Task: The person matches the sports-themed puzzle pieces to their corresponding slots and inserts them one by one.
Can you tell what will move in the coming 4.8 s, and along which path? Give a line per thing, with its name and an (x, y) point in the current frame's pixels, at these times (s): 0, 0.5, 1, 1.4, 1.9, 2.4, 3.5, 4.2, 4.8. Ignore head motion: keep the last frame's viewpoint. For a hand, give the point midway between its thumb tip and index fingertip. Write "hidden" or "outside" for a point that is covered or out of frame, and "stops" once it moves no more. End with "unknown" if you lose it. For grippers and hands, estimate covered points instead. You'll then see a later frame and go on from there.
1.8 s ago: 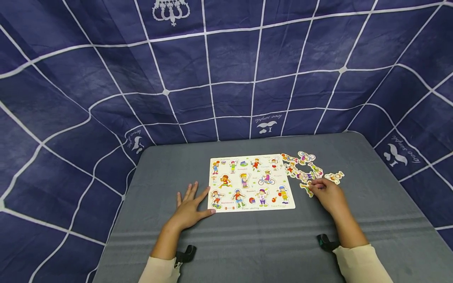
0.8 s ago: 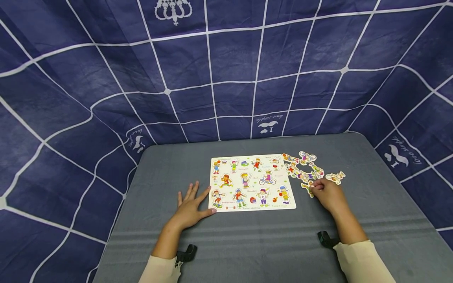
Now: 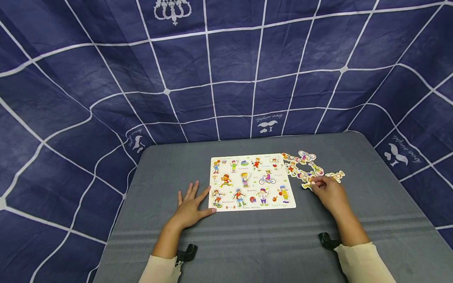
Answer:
running child puzzle piece: (310, 185) (308, 182) (302, 181) (296, 179) (287, 178) (277, 179) (250, 179) (234, 181) (227, 181)
right hand: (314, 186) (312, 183) (305, 181) (299, 180) (289, 179) (279, 179) (249, 179) (233, 181) (224, 181)

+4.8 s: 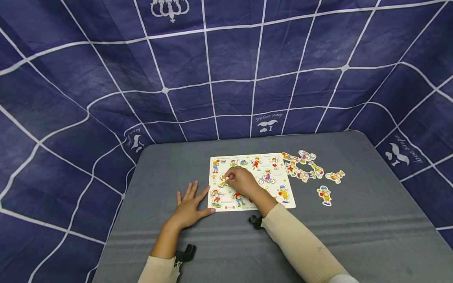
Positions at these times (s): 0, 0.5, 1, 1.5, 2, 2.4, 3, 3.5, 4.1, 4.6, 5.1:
right hand: (224, 181) (222, 183) (223, 182) (222, 182) (225, 179) (231, 175) (240, 172) (254, 173) (274, 175) (291, 173) (307, 178)

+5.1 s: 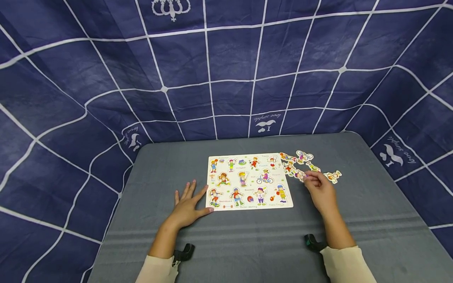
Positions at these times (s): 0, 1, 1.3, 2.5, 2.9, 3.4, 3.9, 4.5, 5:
blue-helmet boxer puzzle piece: (322, 195) (322, 195) (322, 195) (322, 194) (321, 192) (317, 190) (312, 189) (302, 191) (295, 191)
right hand: (305, 177) (326, 191) (325, 194) (323, 196) (324, 194) (319, 191) (314, 191) (304, 193) (297, 193)

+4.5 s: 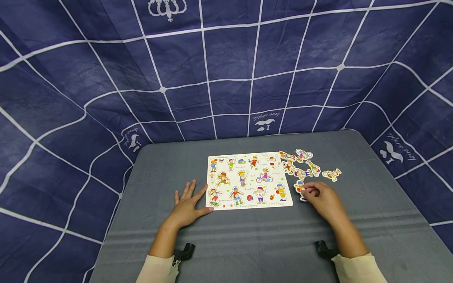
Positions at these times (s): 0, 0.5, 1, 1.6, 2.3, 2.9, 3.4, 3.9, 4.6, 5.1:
blue-helmet boxer puzzle piece: (302, 189) (294, 189) (286, 190) (281, 191) stops
right hand: (303, 191) (296, 191) (288, 191) (283, 192) (281, 193) (281, 194) (284, 190) (291, 184) (302, 177) (303, 175)

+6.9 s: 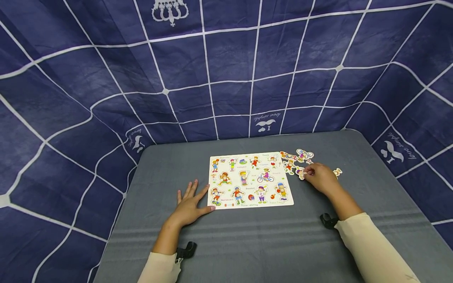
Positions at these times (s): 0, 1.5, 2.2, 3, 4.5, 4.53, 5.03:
purple-cap football player puzzle piece: (303, 173) (285, 178) (271, 187) (263, 192) stops
right hand: (305, 175) (284, 182) (272, 188) (261, 194) stops

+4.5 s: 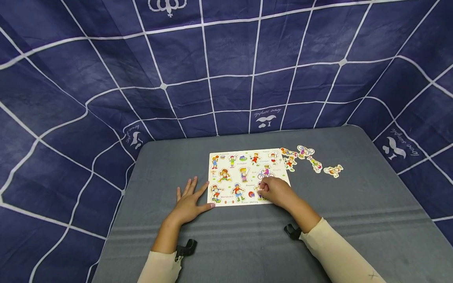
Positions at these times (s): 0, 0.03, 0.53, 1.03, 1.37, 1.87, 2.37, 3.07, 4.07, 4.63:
right hand: (259, 194) (259, 194) (259, 194) (259, 191) (266, 186) (277, 183) (293, 179) (316, 173) (339, 171) (337, 173)

